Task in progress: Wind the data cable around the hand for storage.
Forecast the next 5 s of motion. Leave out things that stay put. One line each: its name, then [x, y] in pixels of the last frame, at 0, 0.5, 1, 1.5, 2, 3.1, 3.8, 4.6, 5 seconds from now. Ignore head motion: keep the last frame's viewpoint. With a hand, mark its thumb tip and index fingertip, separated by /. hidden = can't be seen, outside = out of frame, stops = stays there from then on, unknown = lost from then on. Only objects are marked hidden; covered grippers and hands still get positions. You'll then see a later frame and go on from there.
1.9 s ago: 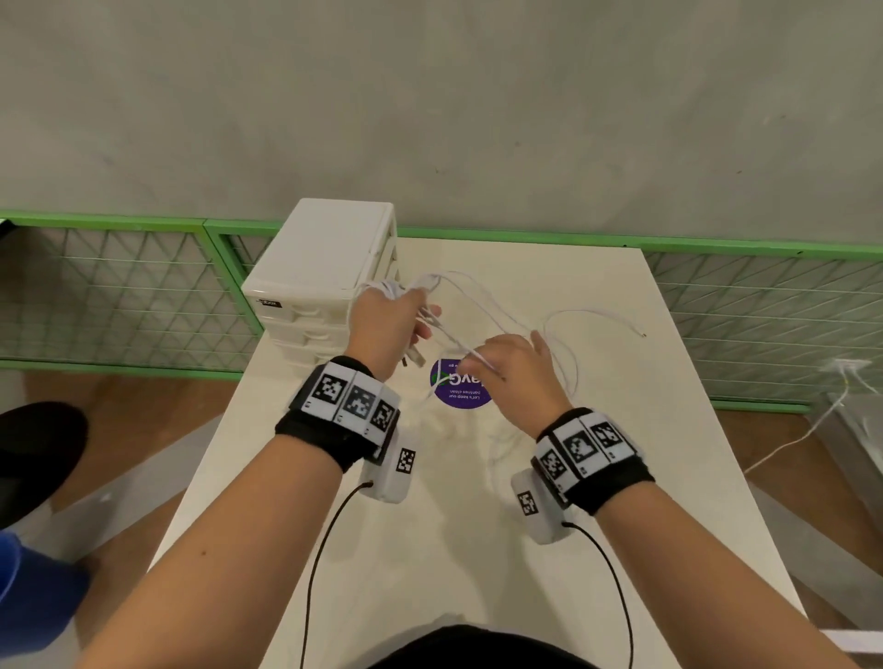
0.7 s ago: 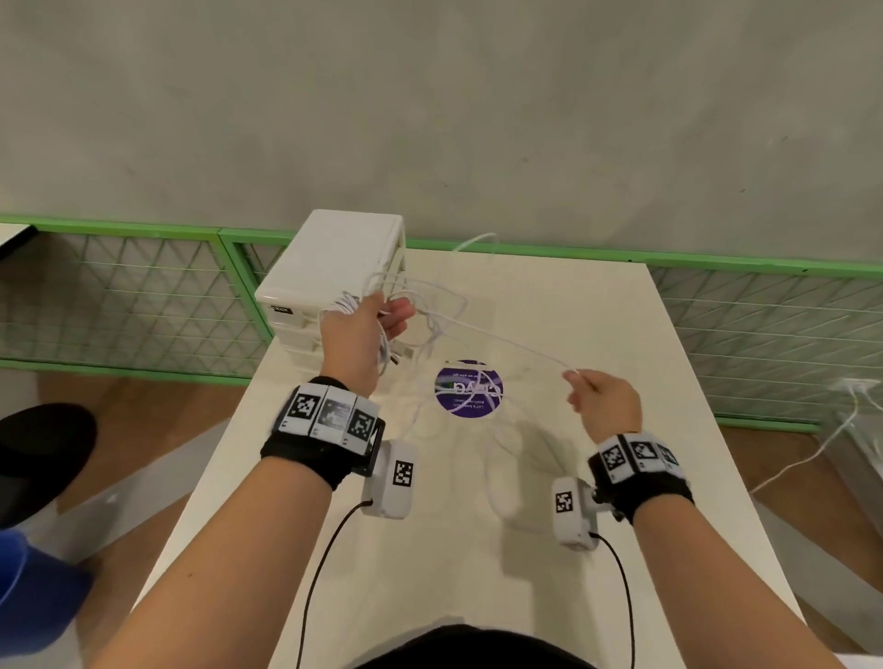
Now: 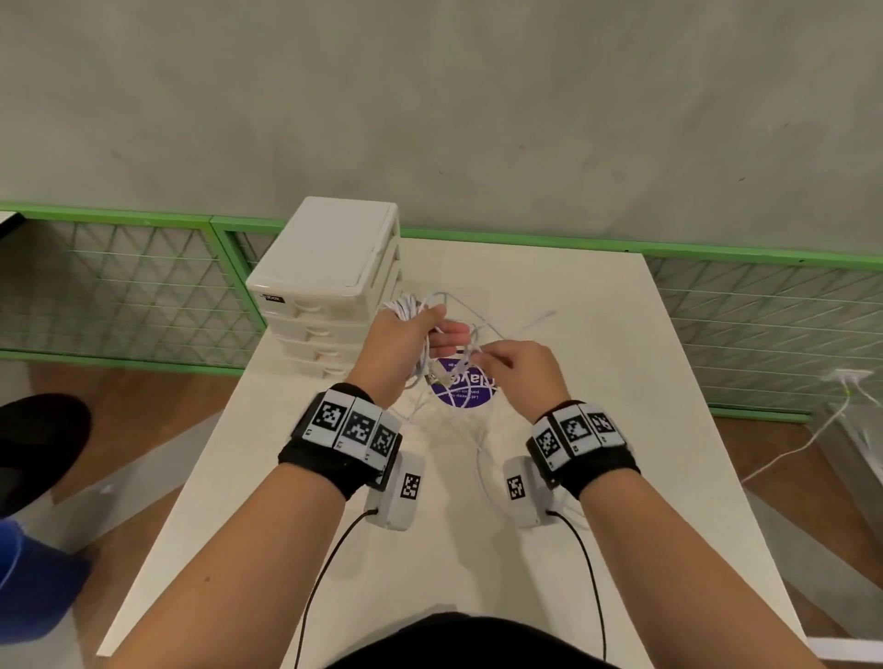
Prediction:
white data cable: [430, 328] [412, 328] [412, 345] [407, 351] [404, 264] [422, 220] [434, 306] [435, 302] [445, 308]
left hand: [439, 307]/[452, 322] [410, 294]/[410, 316] [397, 319]/[397, 343] [399, 318]/[401, 345] [420, 227]/[424, 253] [426, 195]/[431, 223] [461, 300]/[445, 326] [433, 283]/[416, 303] [456, 301]/[427, 322]
right hand: [475, 353]/[473, 356] [571, 395]/[564, 365] [530, 328]/[501, 316] [574, 401]/[579, 361] [498, 404]/[512, 352] [522, 373]/[565, 306] [459, 387]/[453, 315] [549, 338]/[553, 321] [490, 353]/[501, 328]

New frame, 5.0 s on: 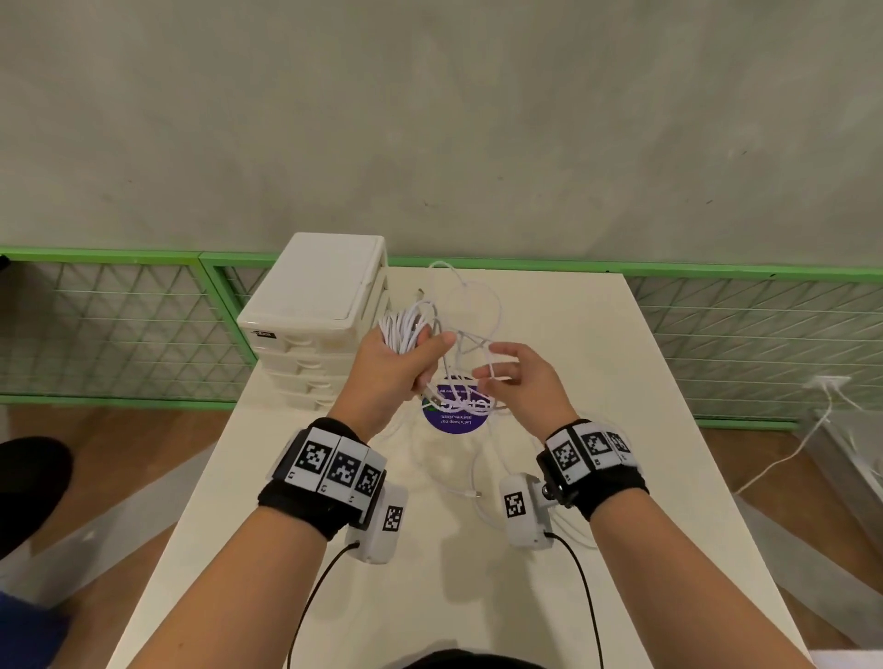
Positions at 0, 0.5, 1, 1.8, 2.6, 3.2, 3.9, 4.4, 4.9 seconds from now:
white data cable: [435, 338] [431, 347] [434, 357] [457, 350] [387, 342] [352, 335] [416, 351] [367, 334] [374, 335]
left hand: [445, 333]/[417, 354] [435, 349]/[412, 361] [476, 340]/[439, 370] [473, 355]/[474, 376] [369, 335]/[362, 341] [324, 327]/[307, 328] [412, 327]/[404, 339] [354, 322]/[340, 323] [373, 318]/[352, 319]
right hand: [481, 380]/[490, 354] [496, 362]/[495, 308] [507, 390]/[466, 339] [480, 355]/[483, 355] [523, 381]/[522, 376] [534, 388]/[534, 400] [450, 391]/[453, 386] [561, 389]/[548, 388] [576, 399]/[584, 390]

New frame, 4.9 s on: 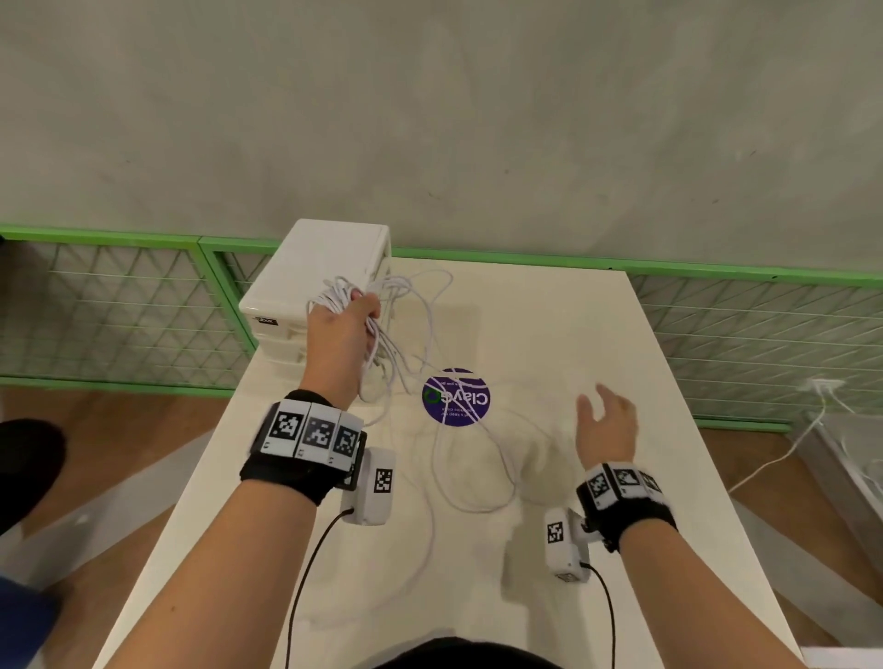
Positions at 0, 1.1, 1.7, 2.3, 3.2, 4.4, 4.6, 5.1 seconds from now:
white data cable: [379, 324] [413, 346] [382, 359] [426, 360] [314, 263] [462, 375] [475, 317] [312, 210]
left hand: [379, 306]/[357, 307] [412, 333]/[393, 333] [369, 355]/[366, 364] [455, 348]/[452, 377] [325, 240]/[330, 267] [489, 409]/[449, 412] [484, 289]/[454, 326] [355, 179]/[351, 211]
right hand: [578, 395]/[587, 386] [479, 381]/[497, 347] [644, 388]/[627, 378] [436, 392]/[457, 318] [523, 416]/[536, 414] [495, 290]/[482, 293] [461, 358]/[455, 367] [466, 388]/[458, 394]

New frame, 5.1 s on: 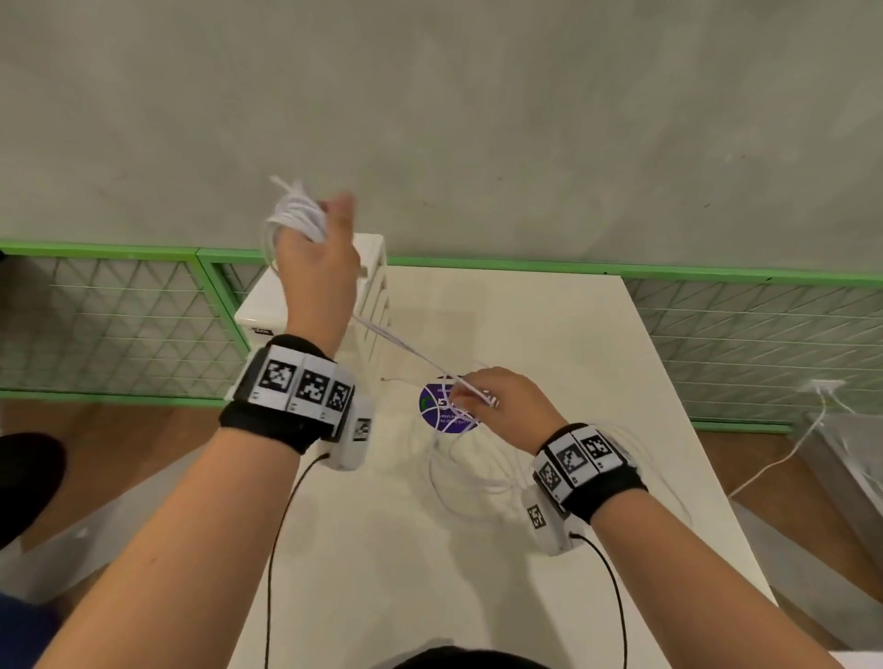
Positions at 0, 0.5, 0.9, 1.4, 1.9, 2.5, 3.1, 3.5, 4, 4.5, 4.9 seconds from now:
white data cable: [304, 223] [439, 372] [390, 321] [328, 328] [362, 320] [428, 357] [432, 361] [382, 351] [411, 363] [407, 359] [428, 366]
left hand: [345, 192]/[341, 224] [462, 392]/[425, 399] [402, 315]/[384, 340] [317, 314]/[302, 338] [360, 303]/[355, 336] [462, 372]/[437, 388] [447, 375]/[439, 378] [387, 358]/[396, 364] [417, 354]/[430, 372] [416, 352]/[413, 373] [444, 361]/[430, 389]
right hand: [460, 395]/[453, 402] [502, 372]/[515, 352] [521, 360]/[531, 312] [571, 361]/[566, 360] [540, 358]/[524, 367] [460, 376]/[450, 381] [469, 368]/[454, 373] [553, 370]/[536, 358] [526, 364]/[507, 344] [472, 371]/[460, 363] [462, 381]/[448, 370]

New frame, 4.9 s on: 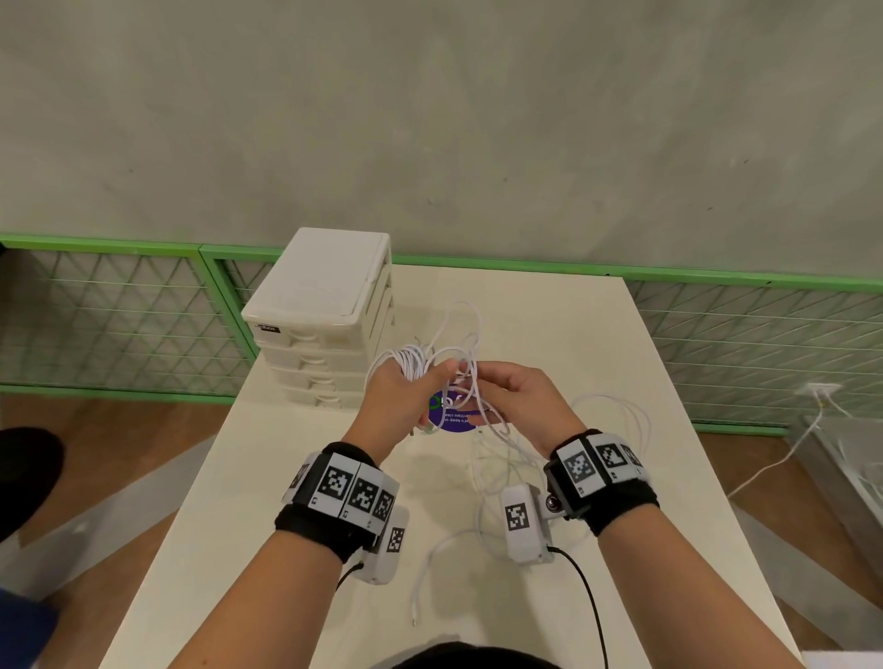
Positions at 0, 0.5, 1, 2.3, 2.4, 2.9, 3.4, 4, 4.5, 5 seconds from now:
white data cable: [436, 364] [413, 355] [437, 364] [425, 345] [427, 340] [397, 317] [376, 320] [435, 330] [432, 340] [439, 339]
left hand: [452, 359]/[437, 387] [430, 348]/[427, 370] [452, 373]/[447, 386] [435, 343]/[427, 365] [440, 340]/[426, 365] [402, 317]/[390, 344] [380, 313]/[382, 340] [450, 330]/[451, 341] [436, 339]/[437, 353] [444, 337]/[453, 358]
right hand: [469, 379]/[456, 369] [475, 384]/[472, 375] [461, 383]/[453, 358] [493, 342]/[485, 349] [498, 334]/[494, 344] [579, 326]/[565, 331] [574, 362]/[579, 379] [481, 331]/[484, 317] [485, 363]/[457, 363] [485, 351]/[473, 332]

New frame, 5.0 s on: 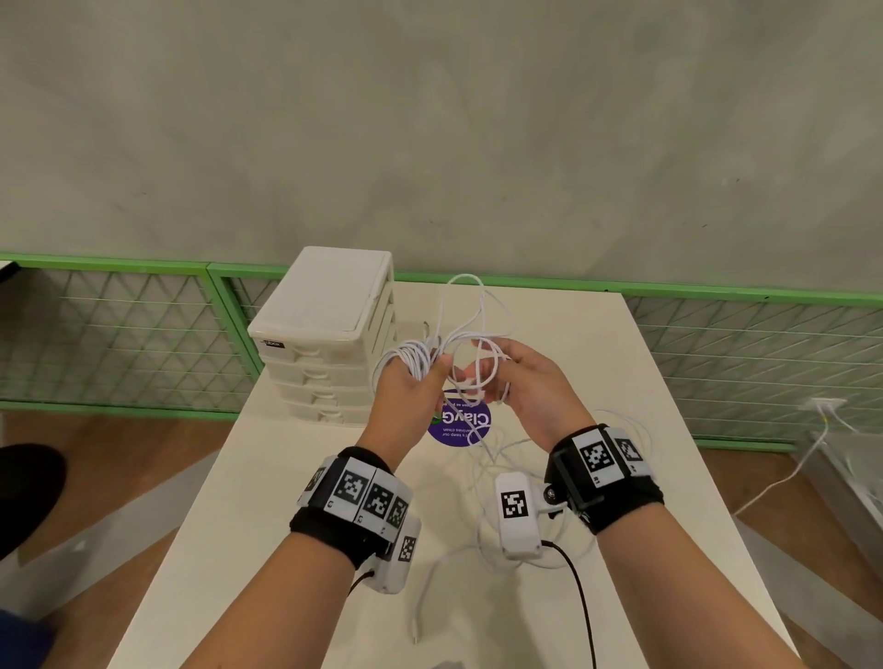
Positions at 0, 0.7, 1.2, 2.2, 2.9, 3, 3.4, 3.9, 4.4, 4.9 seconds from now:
white data cable: [439, 353] [393, 350] [377, 344] [428, 368] [422, 365] [416, 358] [385, 350] [371, 354] [425, 362] [436, 373]
left hand: [443, 351]/[452, 371] [405, 339]/[423, 360] [393, 336]/[411, 354] [433, 368]/[439, 383] [422, 360]/[428, 378] [414, 351]/[419, 371] [386, 339]/[390, 355] [366, 341]/[368, 353] [421, 355]/[424, 381] [432, 369]/[436, 385]
right hand: [484, 364]/[472, 347] [504, 352]/[502, 349] [526, 396]/[517, 398] [488, 373]/[473, 375] [570, 343]/[561, 348] [573, 339]/[562, 346] [490, 419]/[490, 410] [579, 392]/[577, 386] [472, 395]/[458, 371] [483, 375]/[465, 362]

